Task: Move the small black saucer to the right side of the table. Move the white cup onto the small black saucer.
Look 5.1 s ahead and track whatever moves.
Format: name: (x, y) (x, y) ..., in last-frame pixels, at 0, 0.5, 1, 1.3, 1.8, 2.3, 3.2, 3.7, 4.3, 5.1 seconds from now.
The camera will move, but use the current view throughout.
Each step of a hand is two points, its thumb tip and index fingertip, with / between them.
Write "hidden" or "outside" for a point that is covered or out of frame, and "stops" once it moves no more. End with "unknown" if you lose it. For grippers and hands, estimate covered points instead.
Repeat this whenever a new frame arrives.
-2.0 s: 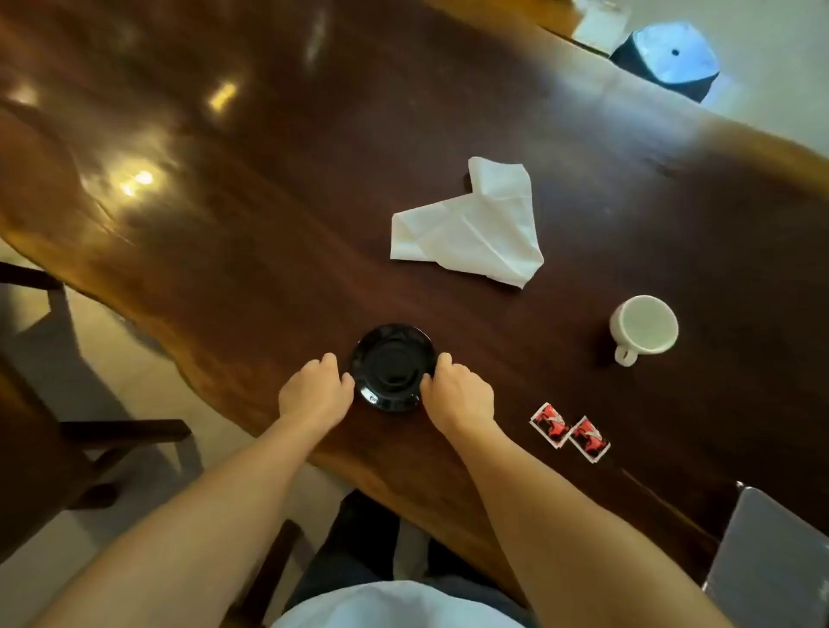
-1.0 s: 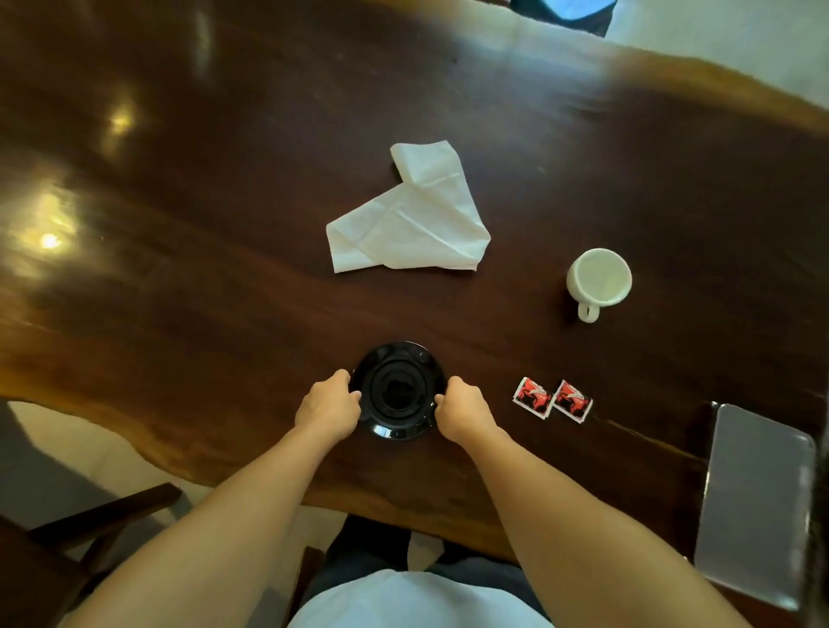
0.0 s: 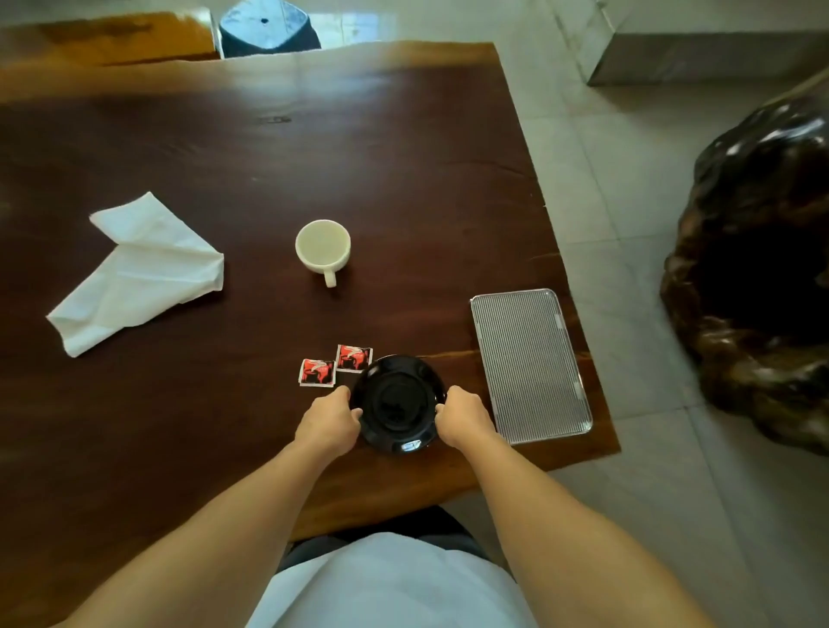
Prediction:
small black saucer: (398, 403) (419, 402) (428, 403) (432, 395) (436, 383) stops
left hand: (359, 407)/(353, 404) (381, 402)/(375, 400) (395, 401)/(386, 394) (399, 397)/(396, 389) (403, 388)/(399, 379) (404, 391)/(401, 383) (407, 387)/(401, 381) (366, 372)/(361, 369) (278, 291)/(274, 288) (313, 280)/(304, 242)
right hand: (439, 409)/(444, 402) (461, 406)/(467, 404) (472, 411)/(474, 411) (476, 406)/(475, 409) (479, 404)/(477, 404) (482, 403)/(483, 402) (488, 398)/(485, 400) (460, 367)/(461, 368) (361, 282)/(366, 274) (323, 281)/(343, 251)

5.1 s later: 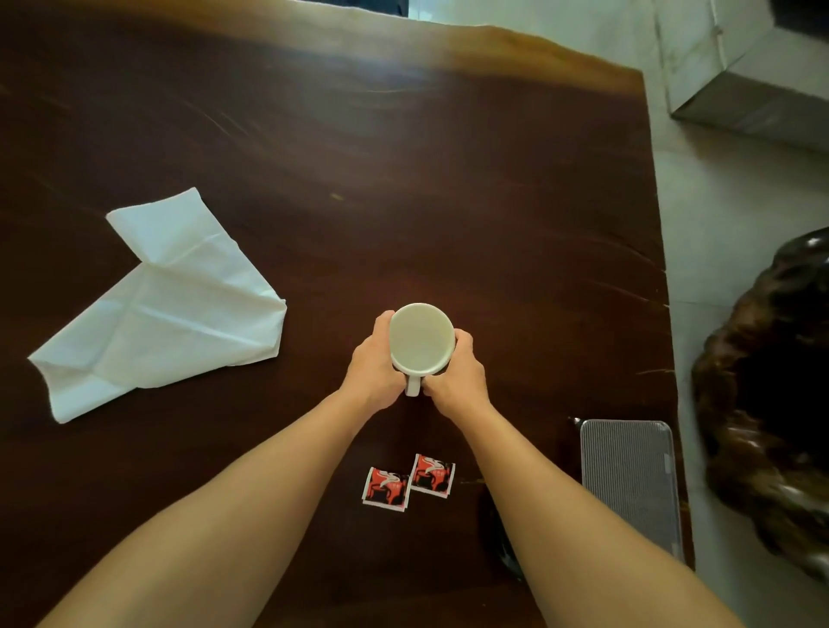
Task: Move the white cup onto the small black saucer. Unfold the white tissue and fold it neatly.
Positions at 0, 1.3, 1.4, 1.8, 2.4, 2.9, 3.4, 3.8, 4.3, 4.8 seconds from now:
white cup: (421, 341) (581, 556) (576, 558) (561, 553) (556, 545) (557, 548) (563, 578) stops
left hand: (407, 372)/(401, 315) (563, 590)/(545, 516) (562, 591)/(540, 519) (555, 583)/(529, 519) (544, 578)/(524, 513) (542, 594)/(502, 503) (497, 584)/(487, 570) (389, 619)/(386, 611) (269, 561)/(270, 559) (176, 431)/(180, 430)
right hand: (416, 372)/(445, 332) (576, 578)/(591, 531) (573, 581)/(587, 531) (556, 569)/(572, 527) (553, 569)/(571, 516) (562, 574)/(586, 505) (570, 539)/(558, 518) (467, 529)/(460, 522) (355, 499)/(345, 508) (270, 397)/(270, 370)

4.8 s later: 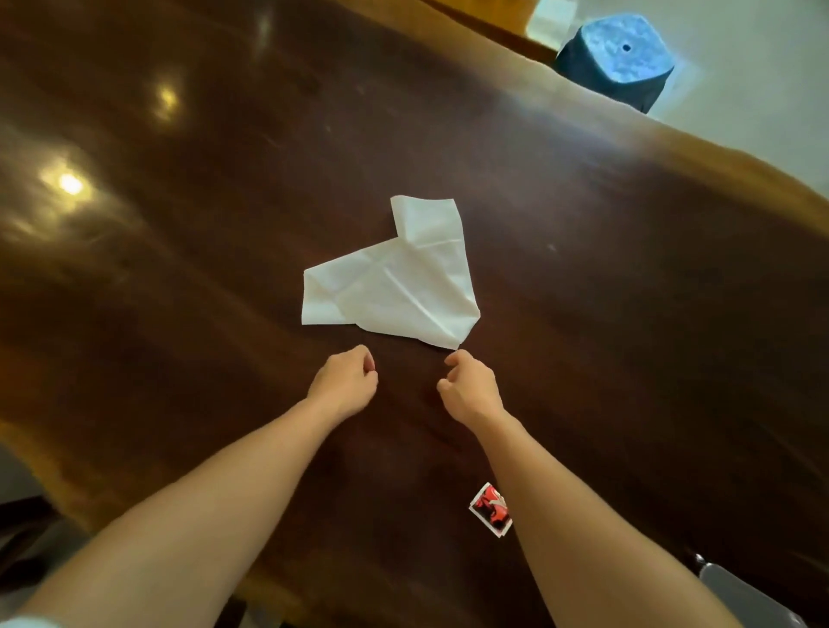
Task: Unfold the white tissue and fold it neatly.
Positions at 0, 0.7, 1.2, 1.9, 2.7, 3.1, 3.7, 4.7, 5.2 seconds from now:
white tissue: (405, 281) (417, 268) (451, 330) (528, 567) (572, 481) (611, 412) (636, 315) (494, 437) (490, 400)
left hand: (371, 370)/(372, 370) (398, 305)/(395, 318) (476, 358)/(472, 385) (516, 477)/(508, 463) (453, 417)/(466, 424) (435, 248)/(437, 251) (388, 184)/(401, 165) (365, 394)/(357, 401) (377, 322)/(377, 333)
right hand: (446, 381)/(449, 359) (440, 349)/(450, 345) (467, 380)/(488, 378) (613, 514)/(598, 515) outside outside outside (632, 452)/(626, 467) (622, 374)/(611, 389)

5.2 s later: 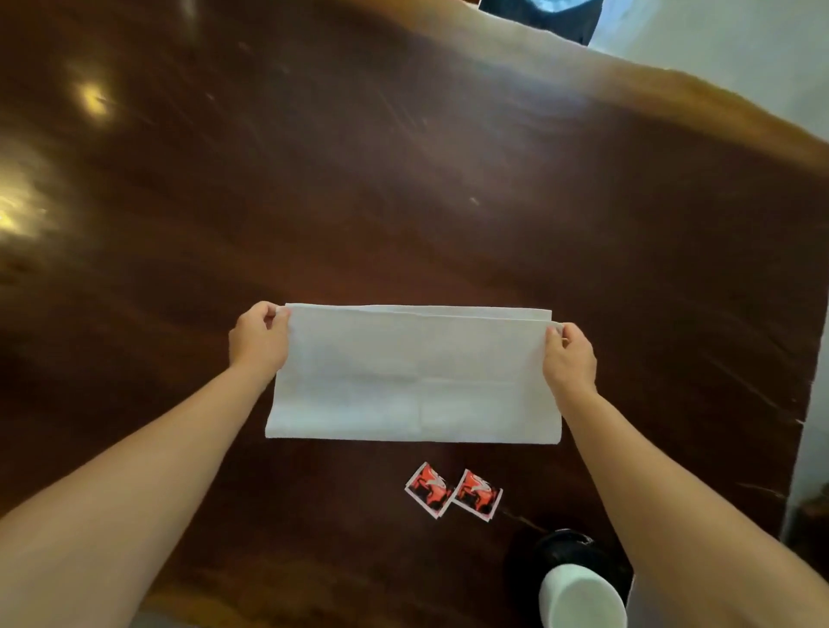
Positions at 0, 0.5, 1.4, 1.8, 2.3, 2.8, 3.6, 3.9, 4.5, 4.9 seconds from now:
white tissue: (417, 374) (420, 365) (419, 362) (418, 361) (415, 367) (414, 364) (398, 368) (325, 380) (333, 378) (340, 375)
left hand: (282, 306)/(285, 318) (279, 311)/(283, 325) (301, 333)/(271, 315) (358, 375)/(355, 334) (346, 396)/(333, 347) (352, 393)/(332, 343) (328, 434)/(301, 385) (329, 433)/(303, 385) (271, 402)/(294, 385) (282, 347)/(279, 321)
right hand: (554, 327)/(544, 344) (545, 300)/(542, 323) (547, 305)/(560, 294) (355, 380)/(362, 337) (492, 373)/(507, 331) (487, 359)/(522, 321) (466, 316)/(463, 334) (320, 333)/(328, 376) (336, 416)/(349, 412) (356, 424)/(363, 412)

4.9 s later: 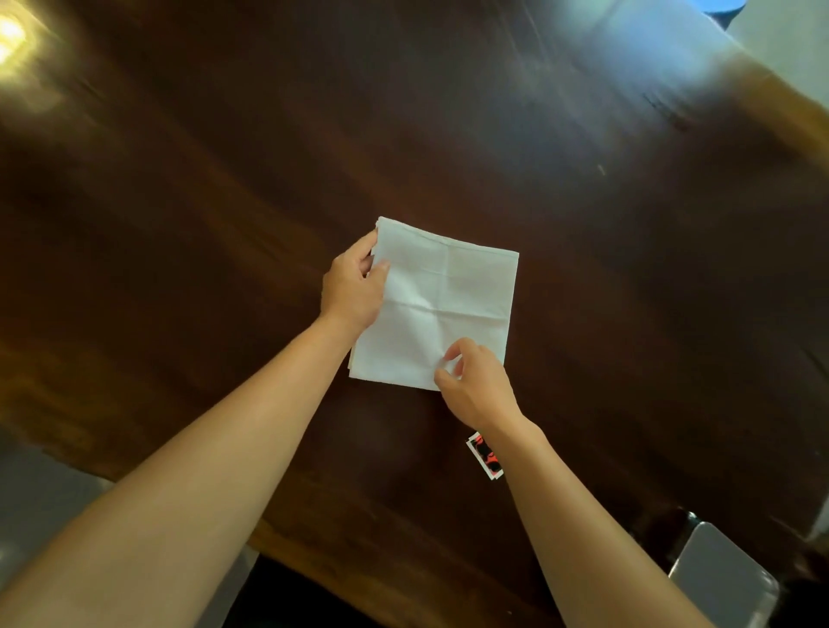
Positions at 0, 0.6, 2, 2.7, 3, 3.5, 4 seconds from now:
white tissue: (437, 308) (436, 302) (420, 297) (438, 313) (518, 218) (416, 379) (408, 362)
left hand: (385, 261)/(385, 232) (387, 264)/(380, 226) (386, 243)/(404, 199) (395, 256)/(405, 252) (417, 181)/(448, 181) (332, 398)/(331, 414) (351, 313)/(342, 332)
right hand: (440, 363)/(445, 354) (452, 345)/(451, 324) (492, 269)/(488, 231) (539, 281)/(515, 278) (626, 239)/(599, 232) (490, 421)/(471, 415) (485, 346)/(481, 357)

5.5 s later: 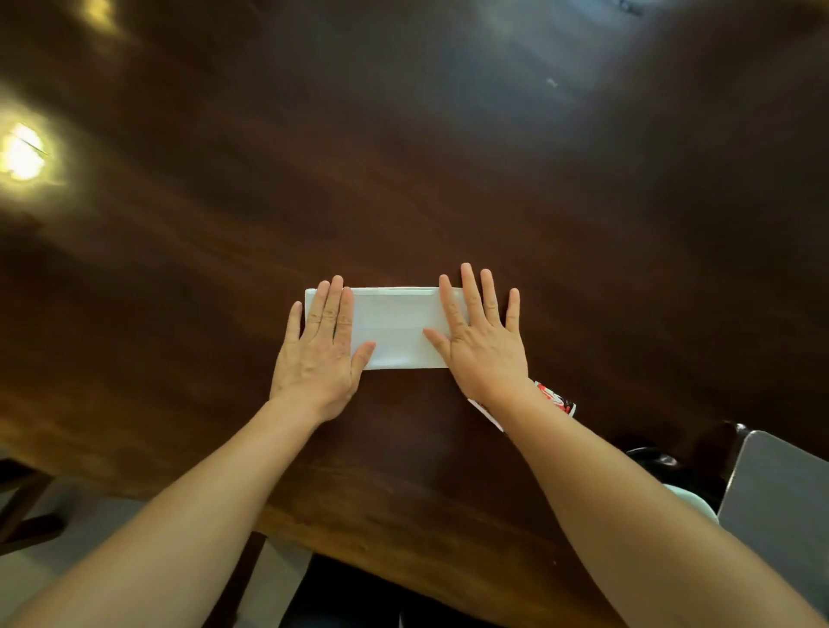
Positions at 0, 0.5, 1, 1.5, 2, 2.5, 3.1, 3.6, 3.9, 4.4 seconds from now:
white tissue: (395, 328) (405, 350) (400, 354) (387, 383) (403, 389) (399, 380) (397, 391) (394, 394) (384, 436) (451, 548)
left hand: (367, 336)/(337, 286) (425, 455)/(380, 393) (405, 462)/(386, 400) (357, 444)/(375, 419) (393, 396)/(397, 345) (400, 399)/(404, 344) (391, 399)/(391, 342) (383, 402)/(378, 343) (390, 422)/(378, 399) (477, 557)/(431, 514)
right hand: (429, 324)/(449, 276) (424, 291)/(454, 257) (431, 284)/(421, 281) (389, 433)/(383, 425) (392, 444)/(392, 426) (358, 415)/(399, 353) (373, 432)/(404, 364) (404, 423)/(426, 367) (428, 415)/(427, 403) (495, 520)/(491, 499)

